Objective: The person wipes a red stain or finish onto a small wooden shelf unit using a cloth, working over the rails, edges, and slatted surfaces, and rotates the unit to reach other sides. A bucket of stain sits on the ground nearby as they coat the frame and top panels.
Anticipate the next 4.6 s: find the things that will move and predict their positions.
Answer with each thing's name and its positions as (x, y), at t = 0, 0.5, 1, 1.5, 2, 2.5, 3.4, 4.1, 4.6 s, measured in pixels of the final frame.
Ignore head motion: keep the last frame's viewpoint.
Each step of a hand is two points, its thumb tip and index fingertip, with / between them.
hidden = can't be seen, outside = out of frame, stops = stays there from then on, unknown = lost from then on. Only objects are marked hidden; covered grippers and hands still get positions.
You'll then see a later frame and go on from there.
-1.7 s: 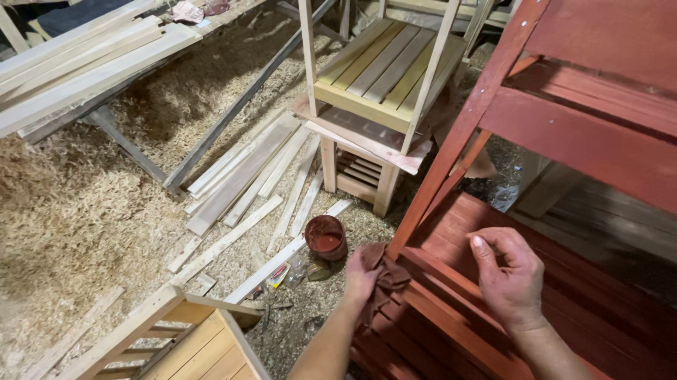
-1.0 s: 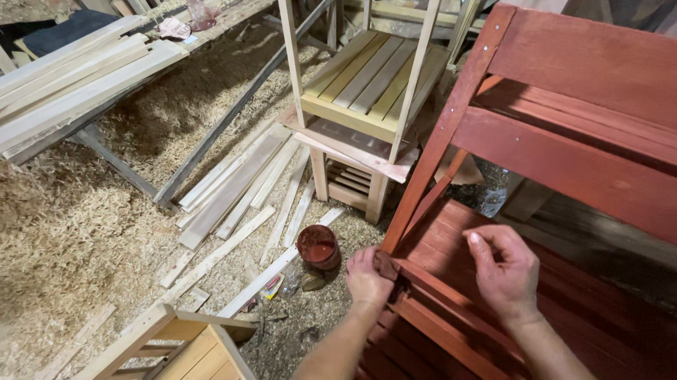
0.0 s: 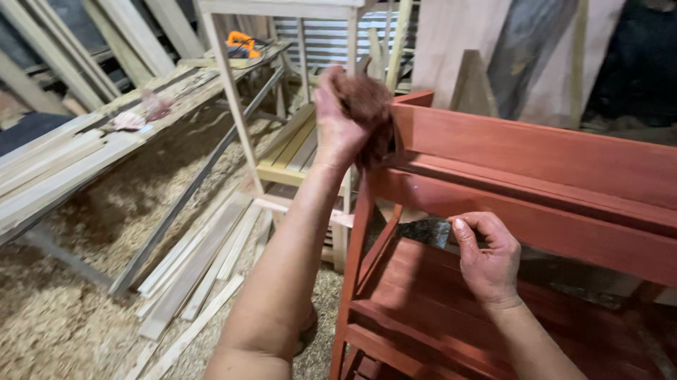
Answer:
reddish-brown staining cloth: (366, 110) (437, 129) (657, 171) outside outside (620, 163) (416, 88) (387, 95) (634, 151)
left hand: (386, 107)/(348, 79) (468, 143)/(454, 97) outside outside outside (618, 169)/(664, 132) (421, 100)/(411, 60) (393, 68)/(383, 62) (672, 170)/(659, 129)
right hand: (457, 221)/(455, 220) (551, 224)/(544, 224) outside outside outside outside (598, 221)/(591, 220) (597, 224)/(588, 222) outside

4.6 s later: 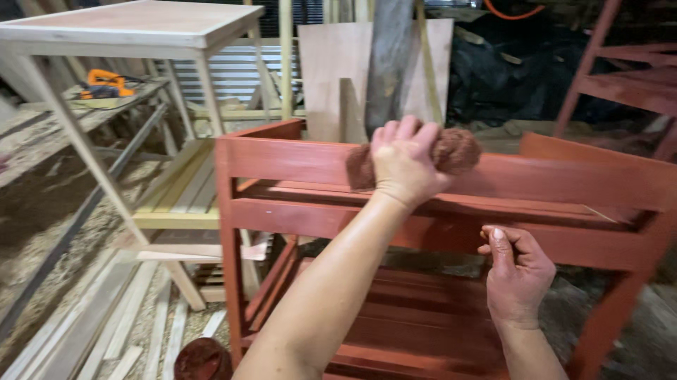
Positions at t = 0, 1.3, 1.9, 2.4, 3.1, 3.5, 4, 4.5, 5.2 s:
reddish-brown staining cloth: (428, 156) (565, 180) (361, 167) (380, 209) (644, 267) (625, 266) (567, 340) (309, 194) (228, 202)
left hand: (454, 167)/(436, 138) (558, 215)/(598, 206) (358, 195)/(378, 168) (408, 251)/(414, 226) (652, 284)/outside (651, 292)/(671, 281) (595, 357)/(595, 355) (309, 190)/(307, 167) (234, 200)/(212, 180)
right hand: (496, 230)/(489, 229) (573, 252)/(563, 252) (521, 248)/(513, 246) (553, 260)/(543, 257) outside outside outside/(662, 306) (464, 215)/(457, 216) (399, 199)/(393, 200)

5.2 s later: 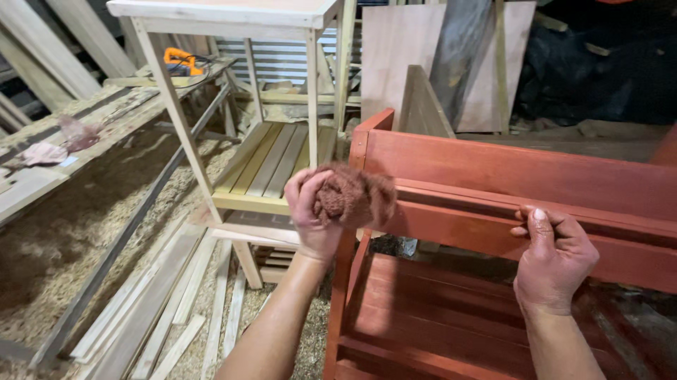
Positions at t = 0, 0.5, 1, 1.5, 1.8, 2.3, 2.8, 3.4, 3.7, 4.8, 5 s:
reddish-brown staining cloth: (347, 196) (517, 242) (393, 226) (328, 215) (329, 169) (370, 184) (405, 194) (415, 199) (419, 196) (409, 226) (410, 257)
left hand: (352, 195)/(334, 173) (543, 269)/(571, 247) (396, 231)/(411, 210) (335, 227)/(337, 213) (308, 156)/(317, 147) (354, 168)/(362, 156) (397, 187)/(403, 172) (412, 194)/(413, 180) (416, 195)/(418, 180) (402, 234)/(423, 209) (405, 305)/(430, 286)
right hand: (537, 211)/(529, 210) (636, 224)/(610, 229) (526, 207)/(512, 211) (431, 169)/(428, 170) (412, 150)/(412, 148) (400, 149)/(403, 142) (409, 153)/(417, 158) (384, 248)/(402, 240) (392, 292)/(417, 280) outside outside

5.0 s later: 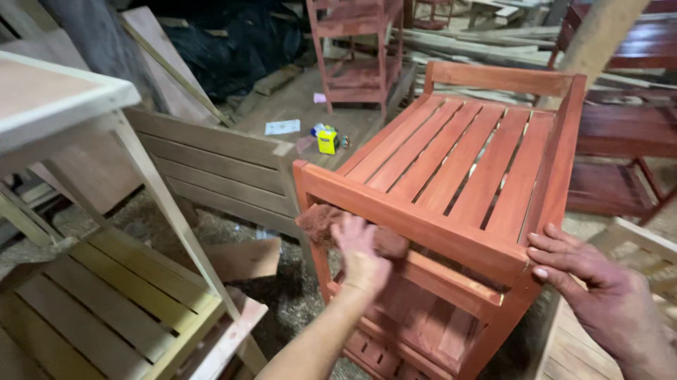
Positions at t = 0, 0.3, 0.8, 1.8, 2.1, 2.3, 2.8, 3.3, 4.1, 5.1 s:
reddish-brown staining cloth: (347, 232) (460, 311) (469, 321) (542, 346) (554, 358) (556, 375) outside (518, 378) outside (499, 365)
left hand: (381, 257)/(379, 230) (537, 377)/(545, 325) (505, 353)/(514, 301) (574, 360)/(614, 330) (622, 360)/outside (570, 335)/(617, 310) (563, 334)/(547, 343) (569, 371)/(565, 353) (563, 358)/(559, 348) (560, 362)/(561, 346)
right hand: (541, 273)/(536, 251) (621, 326)/(617, 305) (624, 329)/(622, 305) outside/(538, 360) (519, 377)/(527, 346) outside/(554, 340) outside/(508, 374) outside/(511, 364) (499, 361)/(495, 348) (486, 358)/(485, 342)

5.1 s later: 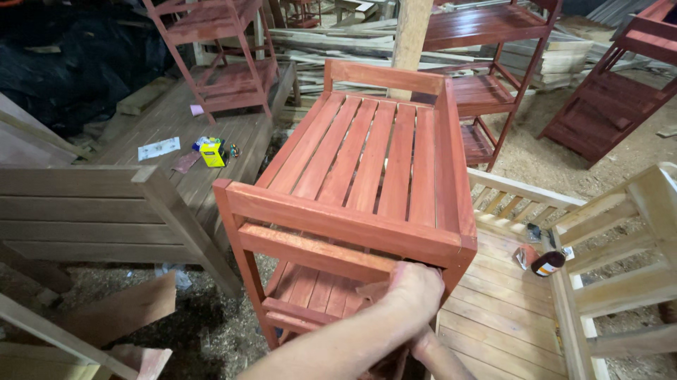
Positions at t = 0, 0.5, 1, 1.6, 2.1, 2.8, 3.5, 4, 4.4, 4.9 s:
reddish-brown staining cloth: (389, 317) (386, 312) (412, 336) (360, 323) (268, 298) (367, 310) (361, 321) (270, 294) (279, 293) (268, 275)
left hand: (425, 296)/(425, 282) (422, 304)/(422, 291) (438, 299)/(434, 281) (358, 275)/(356, 272) (238, 257)/(237, 247) (377, 298)/(369, 270) (371, 278)/(369, 266) (254, 241)/(241, 230) (263, 238)/(251, 220) (251, 238)/(237, 230)
right hand: (382, 314)/(380, 301) (381, 312)/(378, 300) (416, 298)/(409, 296) (353, 323)/(345, 304) (267, 308)/(275, 268) (352, 324)/(350, 316) (353, 317)/(350, 298) (274, 296)/(276, 273) (278, 288)/(280, 264) (274, 284)/(287, 252)

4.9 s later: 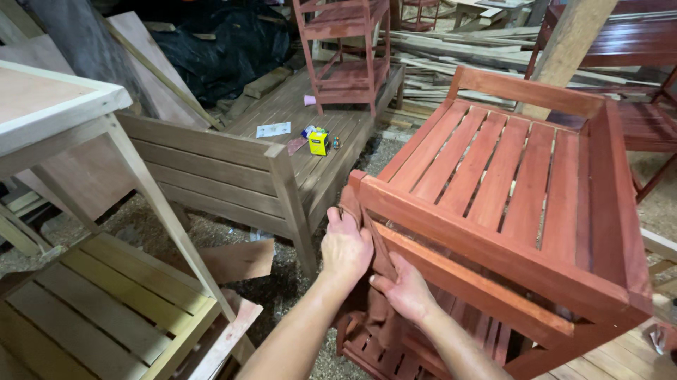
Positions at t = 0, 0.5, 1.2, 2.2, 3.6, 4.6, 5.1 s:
reddish-brown staining cloth: (370, 269) (435, 266) (359, 178) (562, 283) (378, 169) (416, 333) (393, 301)
left hand: (364, 231)/(353, 220) (448, 259)/(448, 231) (370, 197)/(347, 165) (597, 345)/(642, 333) (371, 183)/(378, 168) (413, 346)/(422, 339) (385, 319)/(396, 303)
right hand: (373, 280)/(388, 252) (454, 252)/(455, 221) (578, 217)/(529, 214) outside (595, 232)/(571, 233) (542, 248)/(520, 251) (455, 326)/(438, 329)

